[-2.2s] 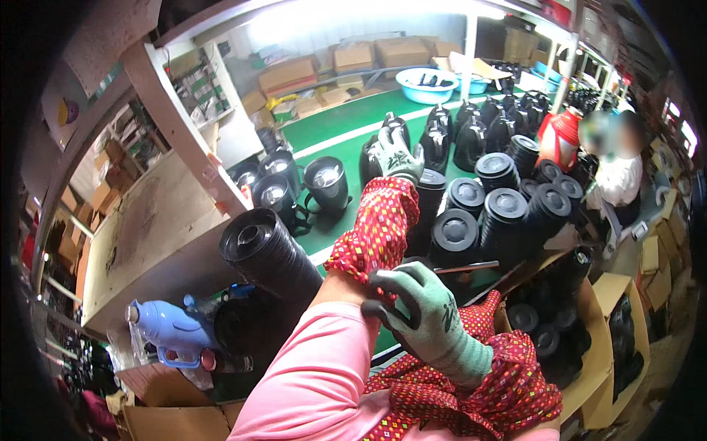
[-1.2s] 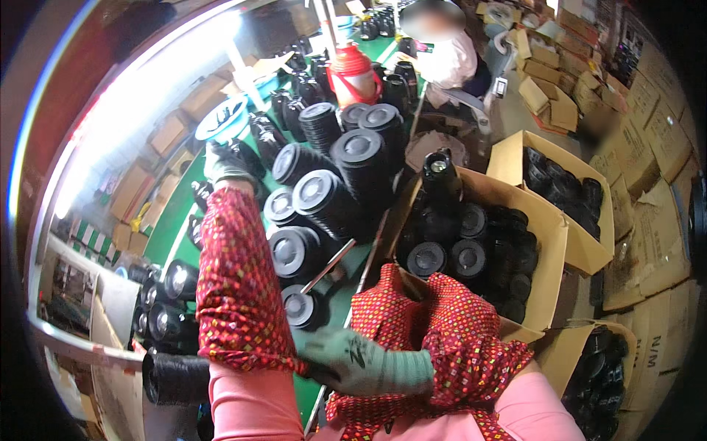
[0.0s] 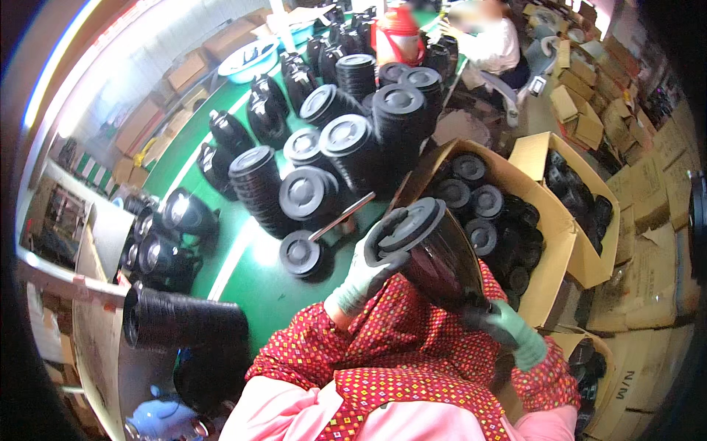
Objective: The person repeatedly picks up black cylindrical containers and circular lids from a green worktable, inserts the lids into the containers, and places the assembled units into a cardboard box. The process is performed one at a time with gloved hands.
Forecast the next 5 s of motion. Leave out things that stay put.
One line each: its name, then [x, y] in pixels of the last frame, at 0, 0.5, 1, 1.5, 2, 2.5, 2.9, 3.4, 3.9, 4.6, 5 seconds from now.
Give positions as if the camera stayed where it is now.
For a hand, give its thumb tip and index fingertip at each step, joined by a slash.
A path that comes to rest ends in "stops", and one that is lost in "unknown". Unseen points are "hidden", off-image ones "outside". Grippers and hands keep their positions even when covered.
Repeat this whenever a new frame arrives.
black thermos jug: [440, 256] [423, 319] [428, 317] [449, 264] [449, 264] [449, 264] [449, 264] [449, 264] [437, 308] [376, 270] [157, 174]
metal T-handle wrench: [341, 218] [341, 218] [341, 219] [434, 237] [458, 245] [463, 240] [460, 238] [462, 234] [350, 231] [343, 237] [343, 237]
left hand: [404, 256]/[393, 212] [369, 269]/[361, 222] [325, 244]/[321, 226] [433, 253]/[428, 221] [496, 310]/[501, 285] [498, 319]/[494, 300] [446, 306]/[431, 300] [460, 296]/[470, 277] [357, 283]/[370, 266] [331, 328]/[330, 295] [180, 214]/[171, 203]
right hand: [474, 315]/[471, 309] [421, 302]/[427, 282] [439, 294]/[433, 278] [438, 232]/[433, 215] [451, 246]/[439, 259] [450, 261]/[438, 265] [452, 279]/[448, 262] [462, 252]/[455, 235] [454, 329]/[459, 279] [438, 238]/[408, 232] [352, 289]/[349, 267]

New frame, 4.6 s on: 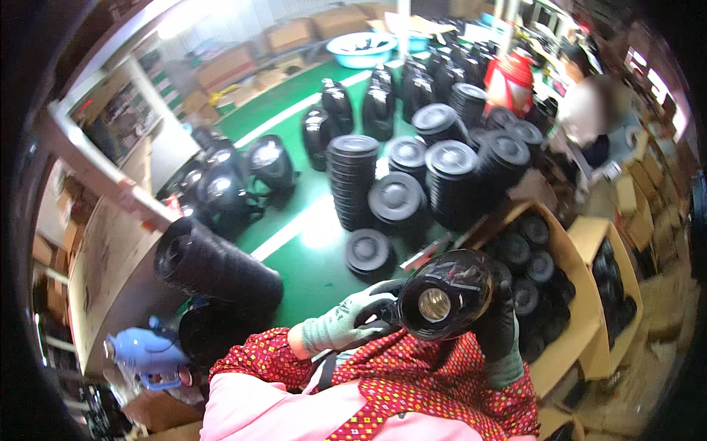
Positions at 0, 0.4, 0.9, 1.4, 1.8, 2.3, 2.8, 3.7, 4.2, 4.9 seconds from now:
black thermos jug: [445, 294] [272, 118] [292, 96] [307, 114] stops
black thermos jug: [271, 166] [271, 166] [271, 166] [271, 166] [270, 159] [278, 173] [413, 309] [342, 306] [288, 313] [387, 323]
round black lid: [368, 250] [368, 250] [368, 250] [368, 250] [368, 250] [368, 250] [368, 250] [368, 250] [361, 254] [439, 334]
left hand: [387, 332]/[400, 302] [281, 167]/[274, 152] [285, 100]/[282, 107] [294, 111]/[291, 117] [289, 153]/[257, 145] [294, 198]/[281, 188] [366, 328]/[377, 283] [336, 303]/[337, 278] [304, 297]/[325, 290] [390, 323]/[406, 303]
right hand: [503, 287]/[478, 272] [405, 303]/[411, 282] [401, 307]/[405, 290] [407, 311]/[408, 295] [409, 306]/[409, 293] [405, 287]/[412, 260] [439, 298]/[423, 284] [401, 286]/[383, 283] [348, 277]/[349, 241] [413, 373]/[444, 302]

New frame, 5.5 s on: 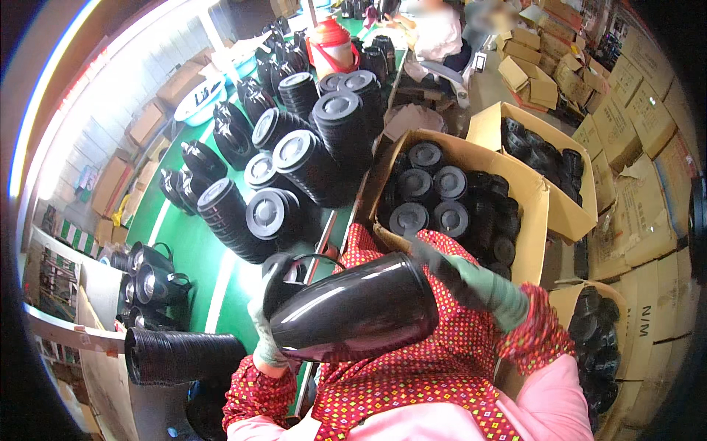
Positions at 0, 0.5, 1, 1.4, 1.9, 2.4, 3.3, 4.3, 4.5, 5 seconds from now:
black thermos jug: [353, 309] [363, 311] [373, 311] [355, 311] [359, 312] [359, 293] [362, 291] [411, 303] [413, 271] [419, 256]
metal T-handle wrench: [323, 245] [323, 245] [323, 245] [323, 245] [323, 245] [323, 245] [323, 245] [333, 242] [366, 219] [393, 224]
round black lid: [425, 291] [437, 302] [445, 307] [418, 302] [425, 305] [406, 282] hidden [409, 274] [412, 257] [418, 246]
left hand: [307, 294]/[296, 268] [318, 292]/[303, 259] [327, 294]/[330, 266] [334, 307]/[334, 277] [336, 306]/[352, 287] [331, 283]/[324, 262] [363, 337]/[369, 301] [324, 268]/[320, 241] [344, 263]/[348, 229] [444, 263]/[460, 233]
right hand: [425, 276]/[401, 236] [430, 281]/[396, 249] [448, 308]/[421, 250] [430, 323]/[407, 257] [416, 357]/[414, 284] [405, 288]/[403, 248] [398, 317]/[379, 287] [422, 272]/[411, 249] [417, 252]/[402, 221] [412, 242]/[401, 235]

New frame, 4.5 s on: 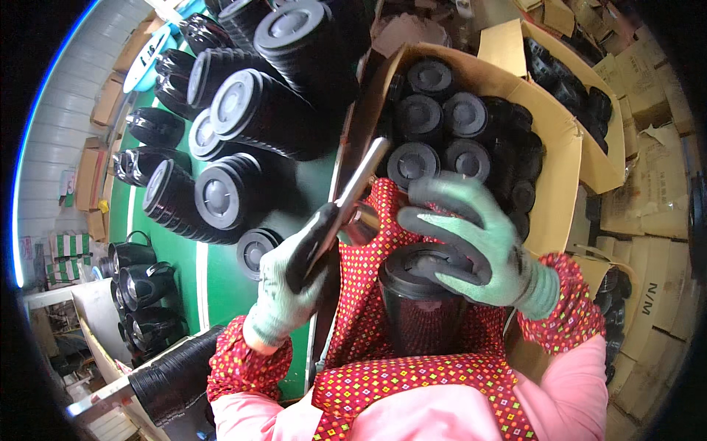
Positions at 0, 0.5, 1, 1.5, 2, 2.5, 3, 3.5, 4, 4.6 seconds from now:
black thermos jug: [424, 298] [434, 273] [443, 249] stops
metal T-handle wrench: [349, 204] [386, 212] [439, 224] [444, 200] [444, 214] [444, 218] [454, 203] [445, 213] [434, 223] [467, 220]
round black lid: [423, 270] [432, 252] [441, 233] stops
left hand: [327, 258]/[326, 210] [473, 296]/[499, 240] [512, 297]/[520, 265] [379, 296]/[411, 297] [429, 258]/[428, 205] [408, 224]/[429, 197] [433, 262]/[449, 234] [507, 243]/[506, 219] [522, 278]/[520, 268] [506, 286]/[520, 253]
right hand: [431, 257]/[407, 214] [420, 221]/[404, 211] [421, 225]/[406, 240] [446, 271]/[446, 223] [439, 262]/[448, 218] [467, 251]/[460, 209] [411, 164]/[386, 174] [384, 217]/[379, 236] [412, 218]/[405, 235] [431, 219]/[427, 218]

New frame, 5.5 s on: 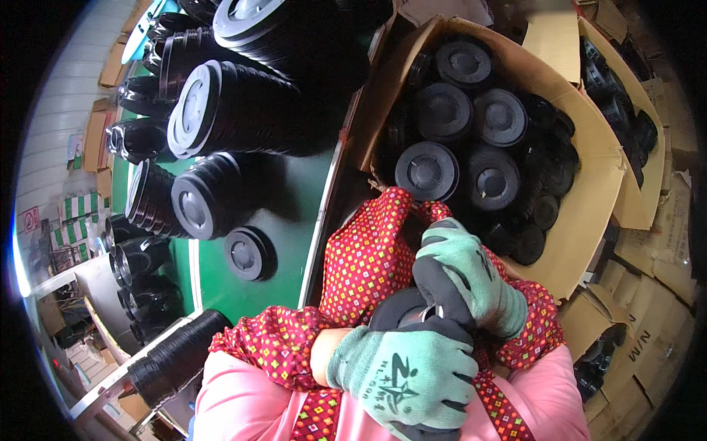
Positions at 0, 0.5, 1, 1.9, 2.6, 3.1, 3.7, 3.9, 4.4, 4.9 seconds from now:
black thermos jug: [400, 314] [408, 345] [423, 326] [151, 346] [144, 177] [136, 189] stops
black thermos jug: [140, 258] [140, 258] [140, 258] [140, 258] [140, 258] [135, 256] [201, 361] [250, 360] [256, 357] [265, 329]
metal T-handle wrench: [431, 314] [307, 219] [322, 166] [295, 231] stops
round black lid: [400, 310] [424, 327] [487, 294] hidden hidden hidden hidden hidden hidden hidden
round black lid: [247, 254] [247, 254] [247, 254] [247, 254] [247, 254] [247, 254] [247, 254] [247, 254] [245, 252] [265, 251]
left hand: [440, 433]/[436, 415] [387, 247]/[399, 187] [327, 175]/[299, 134] [199, 358]/[187, 342] [164, 177]/[155, 191] [152, 240]/[141, 251] [248, 361]/[219, 361] [242, 343]/[223, 320] [261, 340]/[272, 318] [253, 312]/[261, 298]
right hand: [423, 280]/[420, 260] [462, 338]/[446, 263] [478, 320]/[488, 263] [310, 269]/[297, 258] [328, 288]/[324, 272] [321, 286]/[313, 272] [212, 334]/[212, 288] [278, 359]/[270, 304] [244, 305]/[229, 270] [244, 291]/[227, 238]

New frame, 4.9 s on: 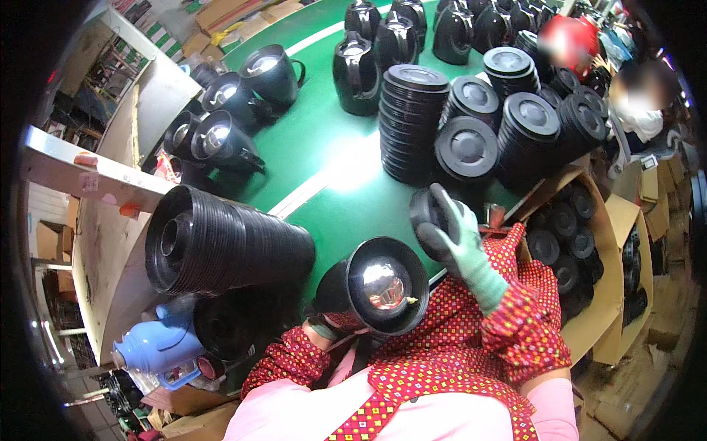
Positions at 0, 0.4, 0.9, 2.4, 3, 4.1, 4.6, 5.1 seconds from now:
black thermos jug: [373, 289] [427, 294] [506, 311] [529, 323] [506, 355] [544, 313] [542, 308] [541, 324]
round black lid: [431, 223] [492, 300] [555, 324] [549, 334] [541, 382] hidden hidden [568, 335]
left hand: [353, 266]/[375, 259] [435, 293]/[455, 274] [475, 300]/[483, 271] [503, 282]/[511, 262] [478, 344]/[491, 340] [501, 336]/[569, 280] [505, 341]/[538, 317] [504, 362]/[532, 331]
right hand: [415, 240]/[434, 189] [471, 350]/[511, 264] [541, 353]/[571, 292] [572, 325]/[565, 288] [506, 429]/[547, 392] [523, 344]/[555, 313] [533, 343]/[543, 320] [580, 311]/[575, 295]

